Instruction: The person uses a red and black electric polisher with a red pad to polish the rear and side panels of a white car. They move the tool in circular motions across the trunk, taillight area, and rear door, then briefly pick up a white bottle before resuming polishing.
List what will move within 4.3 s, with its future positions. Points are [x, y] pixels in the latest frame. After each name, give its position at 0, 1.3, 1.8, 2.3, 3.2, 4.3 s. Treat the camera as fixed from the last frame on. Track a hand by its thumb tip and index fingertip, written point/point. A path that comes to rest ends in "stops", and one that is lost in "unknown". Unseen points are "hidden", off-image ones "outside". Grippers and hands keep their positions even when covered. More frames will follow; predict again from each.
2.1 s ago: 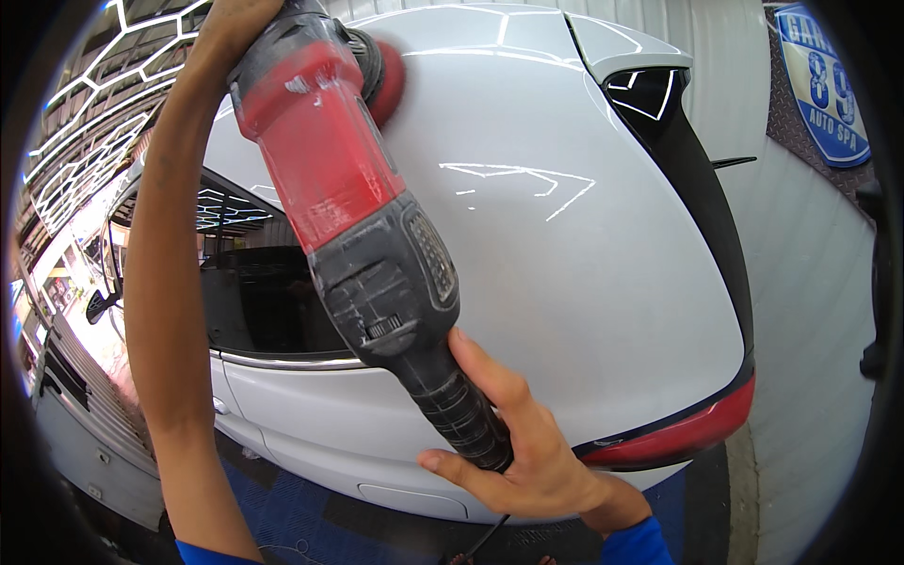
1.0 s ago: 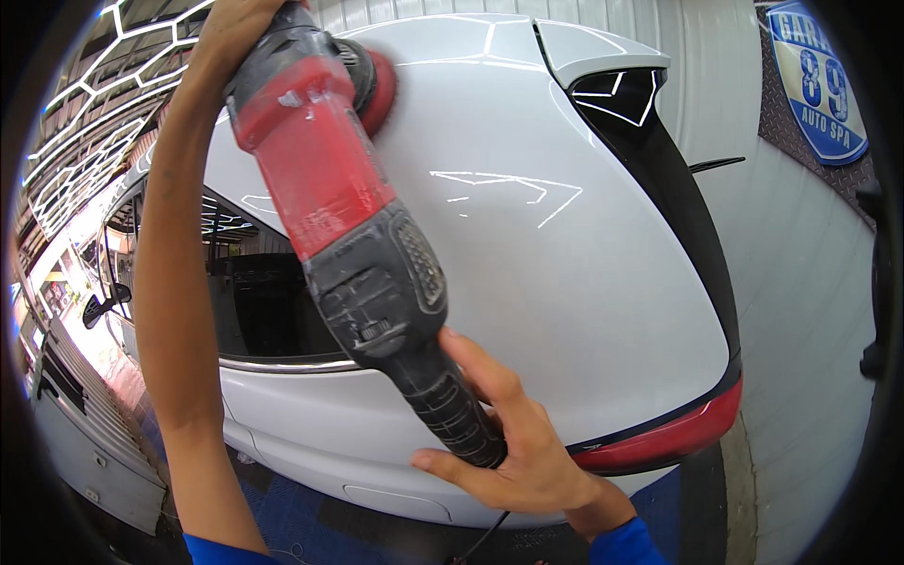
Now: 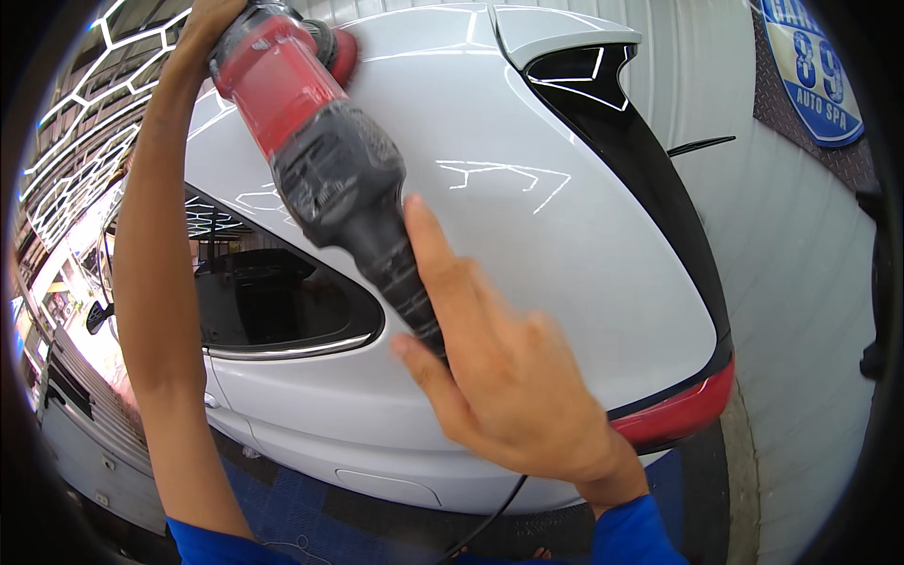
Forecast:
red and black electric polisher: [308, 127] [590, 441] [369, 445] [393, 448] [423, 448] [426, 499]
left hand: outside [614, 387]/[593, 328] [297, 393]/[273, 346] [335, 400]/[302, 352] [370, 399]/[333, 347] [361, 458]/[344, 411]
right hand: [402, 359]/[422, 211] [533, 495]/[557, 478] [429, 502]/[438, 477] [448, 507]/[457, 484] [467, 507]/[478, 477] [479, 554]/[492, 532]

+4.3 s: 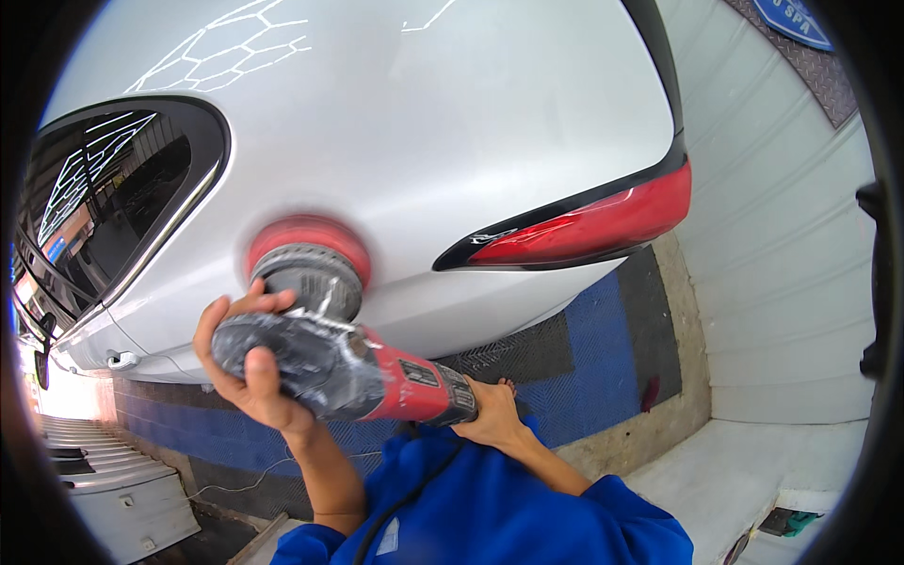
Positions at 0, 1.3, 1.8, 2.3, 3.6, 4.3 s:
red and black electric polisher: [364, 371] [694, 290] [562, 362] [565, 362] [729, 264] [722, 206]
left hand: [253, 351]/[217, 291] [721, 223]/[701, 163] [487, 312]/[423, 258] [440, 333]/[387, 282] [668, 205]/[614, 160] [731, 140]/[722, 123]
right hand: [450, 415]/[455, 385] [668, 400]/[690, 372] [642, 436]/[649, 407] [651, 436]/[656, 385] [778, 335]/[751, 300] [728, 304]/[714, 297]

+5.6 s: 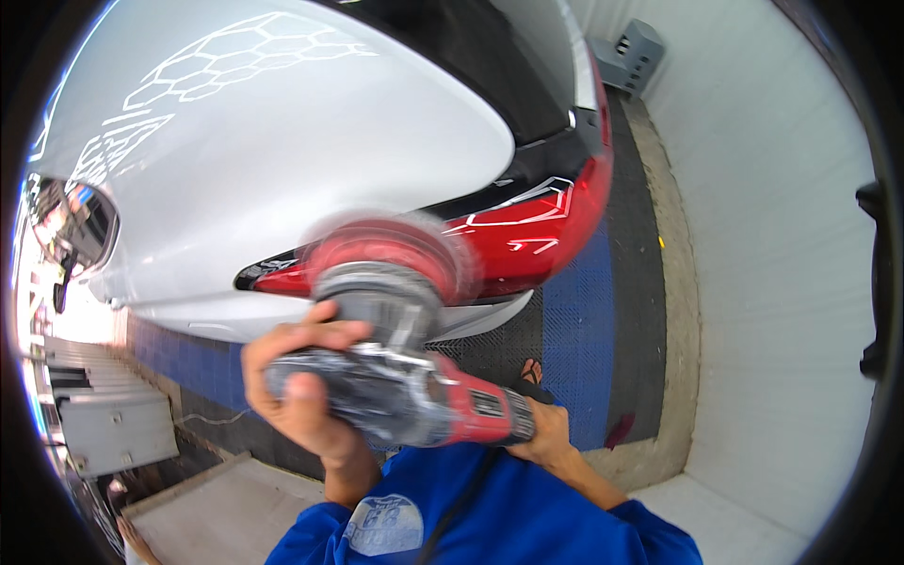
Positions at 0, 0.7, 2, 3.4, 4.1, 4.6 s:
red and black electric polisher: [424, 395] [428, 387] [361, 381] [460, 383] [468, 366] [319, 394]
left hand: [294, 376]/[296, 326] [343, 424]/[338, 355] [243, 406]/[259, 359] [413, 398]/[417, 386] [440, 384]/[433, 376] [235, 377]/[253, 366]
right hand: [500, 434]/[508, 400] [484, 400]/[493, 370] [471, 387]/[474, 364] [515, 382]/[523, 365] [482, 390]/[490, 371] [394, 412]/[405, 399]

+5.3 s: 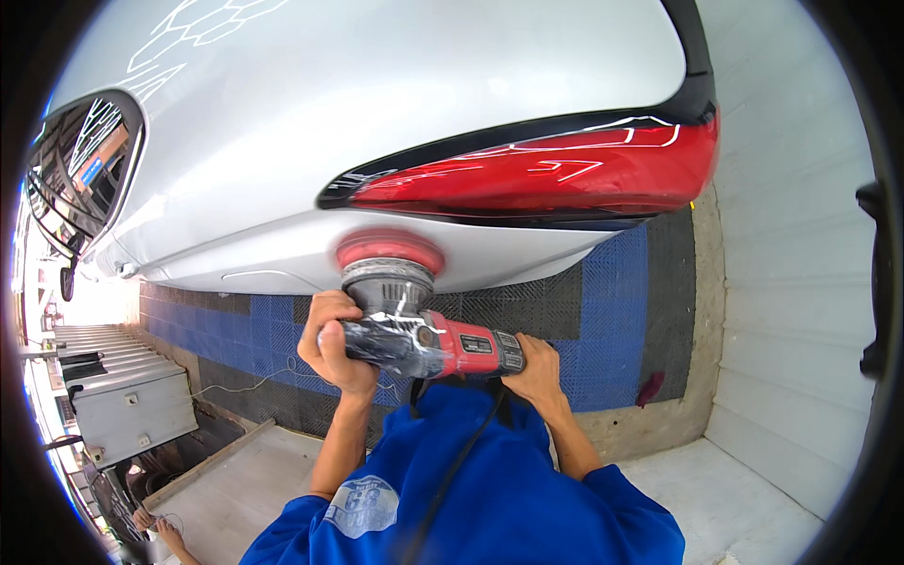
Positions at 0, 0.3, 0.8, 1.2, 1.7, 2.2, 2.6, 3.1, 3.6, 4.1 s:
red and black electric polisher: [427, 343] [501, 342] [542, 320] [429, 346] [402, 346] [409, 346] [433, 271] [411, 319] [321, 338] [421, 333]
left hand: [330, 325]/[357, 314] [491, 326]/[485, 309] [546, 318]/[543, 301] [369, 327]/[364, 311] [316, 319]/[309, 305] [338, 319]/[335, 310] [420, 297]/[423, 277] [338, 277]/[333, 262] [225, 311]/[240, 310] [309, 317]/[328, 329]
right hand: [500, 365]/[513, 338] [530, 362]/[539, 339] [533, 348]/[541, 330] [482, 363]/[492, 345] [478, 362]/[492, 343] [458, 365]/[475, 340] [443, 347]/[462, 327] [449, 355]/[462, 332] [431, 356]/[436, 335] [509, 340]/[523, 324]

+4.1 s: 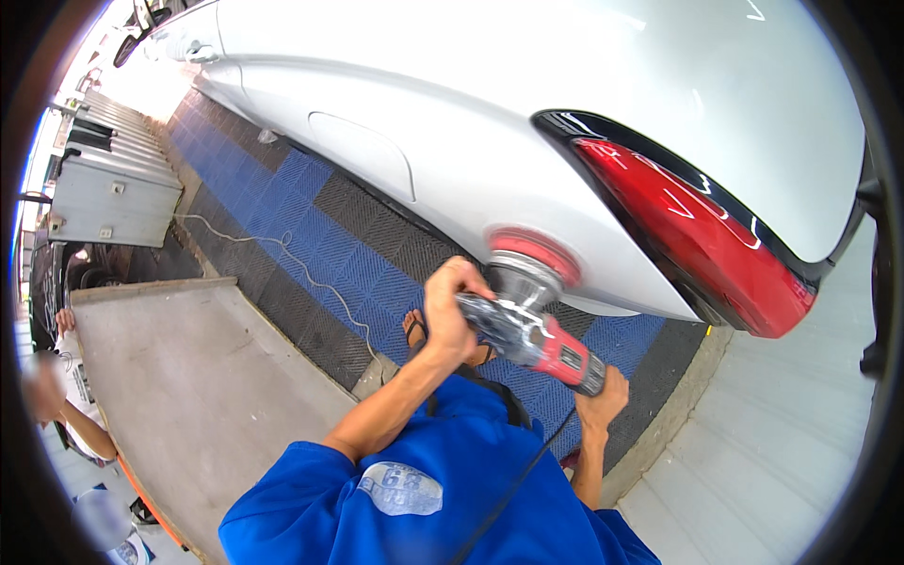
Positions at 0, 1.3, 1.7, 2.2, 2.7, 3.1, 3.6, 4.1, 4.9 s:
red and black electric polisher: [534, 336] [404, 258] [453, 283] [461, 270] [340, 201] [325, 196] [325, 201] [340, 207] [315, 203]
left hand: [456, 261]/[467, 285] [332, 191]/[333, 216] [380, 211]/[381, 236] [414, 200]/[397, 198] [278, 129]/[285, 146] [266, 126]/[274, 145] [270, 118]/[266, 129] [289, 117]/[275, 123] [266, 120]/[271, 137]
right hand: [575, 376]/[595, 371] [485, 315]/[494, 303] [528, 337]/[541, 329] [483, 322]/[502, 311] [418, 288]/[430, 273] [411, 277]/[420, 255] [386, 281]/[410, 275] [384, 280]/[404, 270] [369, 275]/[388, 270]

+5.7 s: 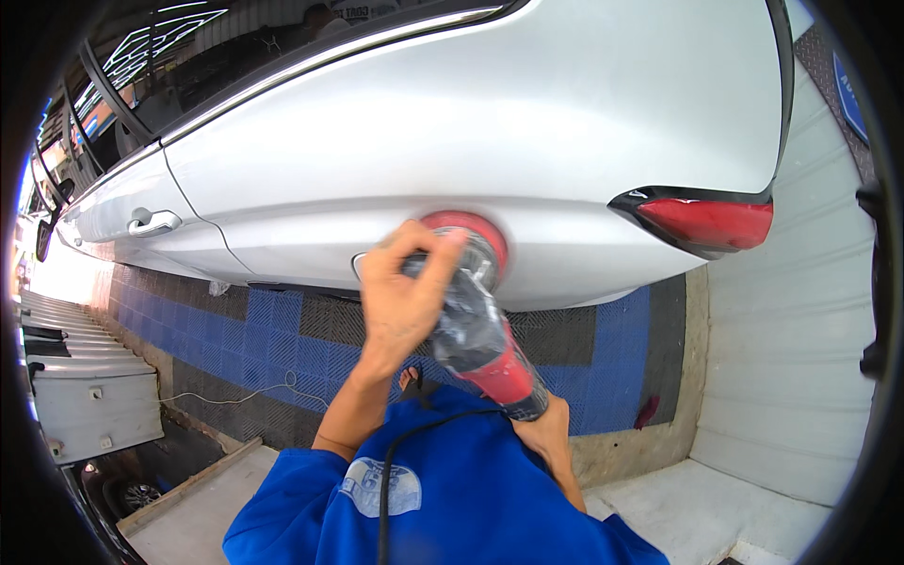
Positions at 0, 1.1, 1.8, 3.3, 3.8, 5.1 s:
red and black electric polisher: [476, 332] [416, 336] [569, 334] [572, 329] [468, 344] [491, 342]
left hand: [458, 237]/[449, 257] [341, 294]/[353, 273] [636, 322]/[628, 296] [625, 344]/[623, 326] [487, 342]/[472, 321] [506, 343]/[499, 324]
right hand: [509, 405]/[520, 388] [488, 382]/[502, 360] [505, 376]/[516, 366] [506, 369]/[520, 349] [478, 368]/[490, 349] [478, 374]/[493, 354]

